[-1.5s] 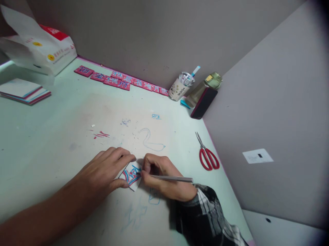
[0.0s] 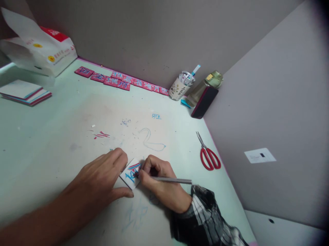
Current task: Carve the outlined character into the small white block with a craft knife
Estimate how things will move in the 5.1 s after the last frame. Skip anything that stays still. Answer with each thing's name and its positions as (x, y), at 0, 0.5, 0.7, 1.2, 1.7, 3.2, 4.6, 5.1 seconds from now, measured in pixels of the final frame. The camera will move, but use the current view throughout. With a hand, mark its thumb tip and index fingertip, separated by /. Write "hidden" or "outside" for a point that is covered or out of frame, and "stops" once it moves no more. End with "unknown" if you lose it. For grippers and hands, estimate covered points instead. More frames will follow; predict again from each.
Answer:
silver craft knife: (164, 179) (164, 184) (164, 185) (165, 186) (165, 188) (171, 177) (163, 192) (164, 191)
left hand: (125, 183)/(120, 175) (123, 175)/(124, 174) (123, 177)/(120, 177) (124, 177)/(123, 172) (128, 168)/(133, 176) (127, 176)/(133, 162) (125, 173)/(133, 162) (125, 173)/(134, 162)

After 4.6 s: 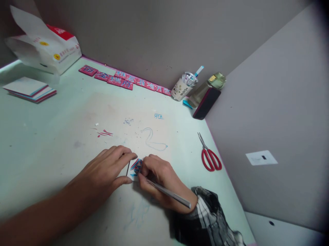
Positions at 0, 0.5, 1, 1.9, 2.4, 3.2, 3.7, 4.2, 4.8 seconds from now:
silver craft knife: (165, 191) (166, 190) (168, 183) (170, 184) (173, 179) (171, 187) (171, 187) (171, 189) (171, 183)
right hand: (140, 176)/(148, 180) (142, 178)/(150, 181) (144, 175)/(153, 179) (148, 177)/(155, 179) (149, 175)/(157, 178) (147, 174)/(154, 178) (147, 175)/(154, 178) (147, 178)/(154, 181) (149, 174)/(158, 179)

